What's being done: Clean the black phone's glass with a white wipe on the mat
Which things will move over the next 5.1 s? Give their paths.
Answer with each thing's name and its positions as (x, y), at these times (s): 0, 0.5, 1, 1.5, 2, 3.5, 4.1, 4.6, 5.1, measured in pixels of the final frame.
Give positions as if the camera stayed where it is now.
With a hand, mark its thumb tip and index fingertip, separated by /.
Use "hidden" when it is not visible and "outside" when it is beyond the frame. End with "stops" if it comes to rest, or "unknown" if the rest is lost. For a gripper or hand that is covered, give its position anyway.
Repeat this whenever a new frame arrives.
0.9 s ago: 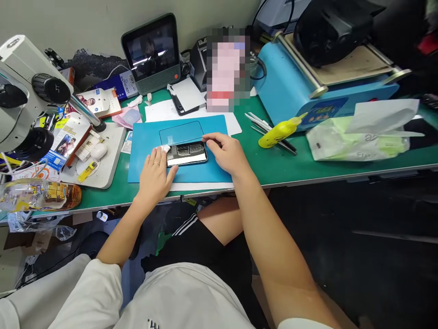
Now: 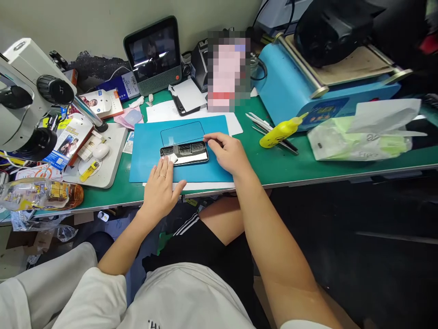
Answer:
white wipe: (172, 158) (194, 149) (211, 149) (210, 144) (202, 145) (198, 156) (183, 157) (209, 141) (168, 155)
left hand: (184, 178)/(172, 159) (208, 172)/(192, 151) (223, 175)/(206, 152) (227, 168)/(210, 145) (214, 166)/(199, 145) (210, 179)/(194, 156) (200, 180)/(183, 158) (230, 165)/(206, 142) (184, 177)/(168, 157)

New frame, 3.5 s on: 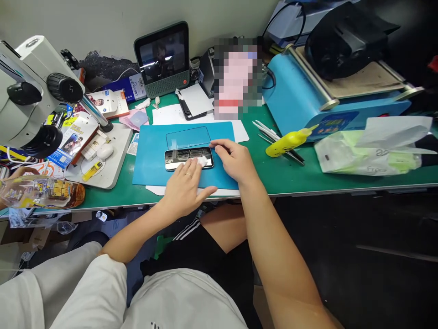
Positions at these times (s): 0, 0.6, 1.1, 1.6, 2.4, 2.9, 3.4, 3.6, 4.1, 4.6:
white wipe: (203, 162) (188, 162) (214, 148) (173, 159) (195, 150) (195, 150) (210, 147) (211, 147) (194, 148) (178, 150)
left hand: (215, 186)/(198, 162) (204, 187)/(187, 164) (235, 174)/(212, 149) (188, 182)/(172, 162) (210, 173)/(193, 151) (210, 174)/(191, 152) (224, 173)/(208, 149) (223, 172)/(208, 148) unknown
right hand: (216, 147)/(207, 144) (217, 147)/(207, 144) (217, 146)/(209, 144) (217, 148)/(208, 145) (218, 145)/(208, 143) (218, 145)/(208, 143) (219, 143)/(210, 132) (221, 142)/(224, 114) (220, 143)/(221, 117) (217, 146)/(208, 140)

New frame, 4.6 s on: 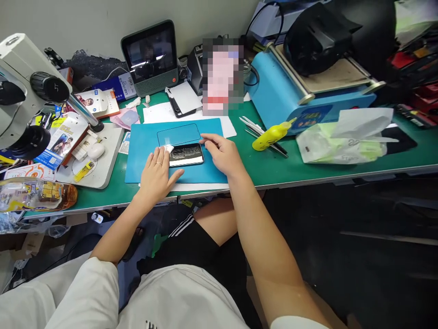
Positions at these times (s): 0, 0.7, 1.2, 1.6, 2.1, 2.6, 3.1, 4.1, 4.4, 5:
white wipe: (168, 148) (161, 148) (178, 147) (200, 146) (203, 152) (201, 156) (204, 157) (165, 153) (169, 150) (203, 151)
left hand: (183, 169)/(168, 151) (176, 168)/(160, 151) (190, 169)/(177, 150) (215, 169)/(199, 148) (219, 174)/(200, 151) (217, 177)/(199, 154) (218, 181)/(201, 157) (180, 175)/(164, 155) (183, 173)/(168, 154) (219, 176)/(201, 154)

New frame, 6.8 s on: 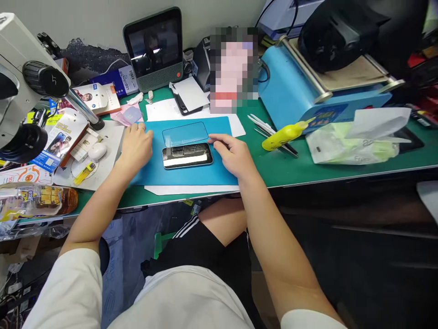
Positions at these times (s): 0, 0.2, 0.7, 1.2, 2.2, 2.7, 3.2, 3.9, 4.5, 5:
white wipe: (152, 141) (139, 140) stops
clear black-edged glass screen protector: (185, 134) (186, 134) (188, 133) (190, 132) (193, 143) (188, 148) (191, 150) (191, 152) stops
left hand: (149, 140)/(152, 141) (164, 137)/(164, 129) (169, 138)/(170, 125) (170, 133)/(169, 122) (182, 154)/(181, 138) (182, 159)/(183, 142) (182, 163)/(181, 142) (183, 167)/(181, 145) stops
right hand: (215, 144)/(206, 138) (209, 136)/(201, 122) (202, 141)/(197, 116) (201, 138)/(198, 120) (209, 145)/(205, 152) (204, 163)/(203, 136) (205, 160)/(202, 136) (205, 163)/(200, 137) stops

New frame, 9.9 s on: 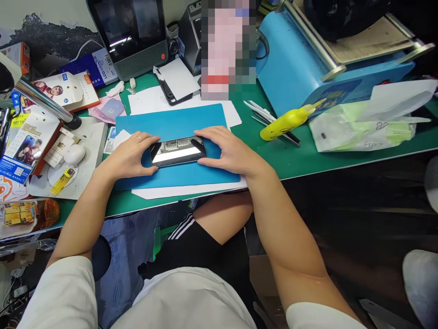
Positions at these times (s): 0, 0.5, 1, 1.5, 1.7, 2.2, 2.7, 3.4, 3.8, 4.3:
white wipe: (121, 139) (121, 139) (133, 137) (144, 135) (174, 142) (203, 143) (194, 146) (147, 156) (156, 155) (145, 147)
left hand: (156, 168)/(162, 140) (160, 166)/(164, 137) (149, 147)/(151, 135) (139, 139)/(139, 140) (166, 143)/(167, 145) (194, 142)/(195, 145) (186, 146)/(185, 151) (144, 157)/(145, 160) (152, 163)/(159, 157) (166, 177)/(164, 153)
right hand: (197, 161)/(189, 133) (198, 159)/(189, 133) (199, 155)/(191, 133) (200, 153)/(192, 133) (199, 151)/(192, 132) (211, 136)/(196, 127) (209, 136)/(196, 127) (208, 139)/(196, 130) stops

